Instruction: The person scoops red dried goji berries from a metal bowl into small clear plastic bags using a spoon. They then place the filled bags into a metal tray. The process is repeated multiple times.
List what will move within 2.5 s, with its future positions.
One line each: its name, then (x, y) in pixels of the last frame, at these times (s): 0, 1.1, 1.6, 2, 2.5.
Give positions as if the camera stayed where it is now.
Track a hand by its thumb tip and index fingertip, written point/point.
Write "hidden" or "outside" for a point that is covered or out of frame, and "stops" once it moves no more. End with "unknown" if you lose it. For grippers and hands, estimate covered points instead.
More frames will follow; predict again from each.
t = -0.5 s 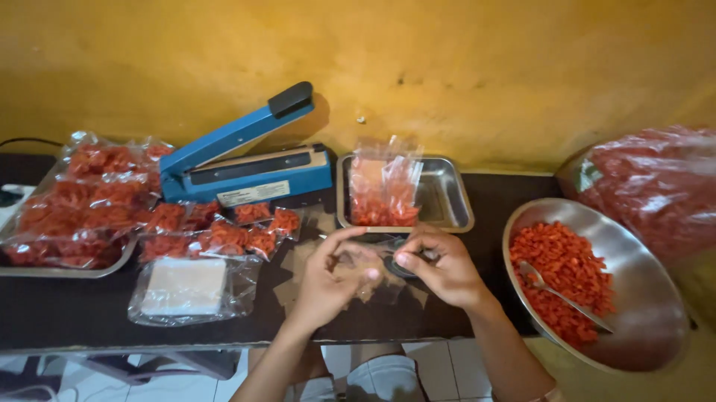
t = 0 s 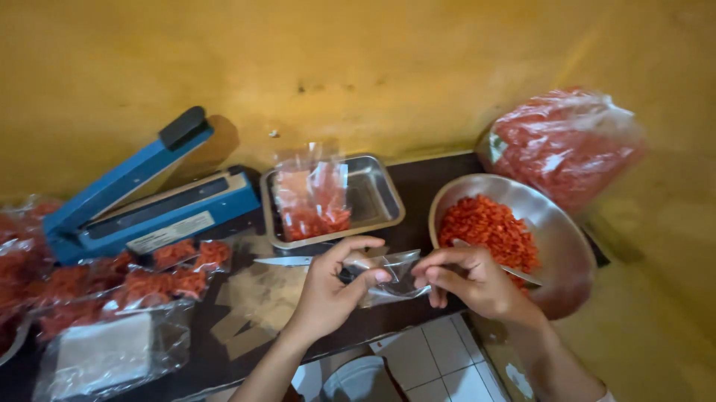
small clear plastic bag: (389, 277) (506, 239) (478, 224) (489, 230) (505, 226)
metal spoon: (506, 269) (506, 269) (490, 264) (520, 249) (506, 260)
left hand: (384, 275)/(381, 245) (507, 245)/(515, 235) (464, 230)/(465, 218) (478, 236)/(480, 224) (497, 236)/(500, 221)
right hand: (431, 270)/(418, 274) (509, 242)/(501, 240) (510, 278)/(507, 274) (544, 267)/(544, 264) (522, 261)/(521, 259)

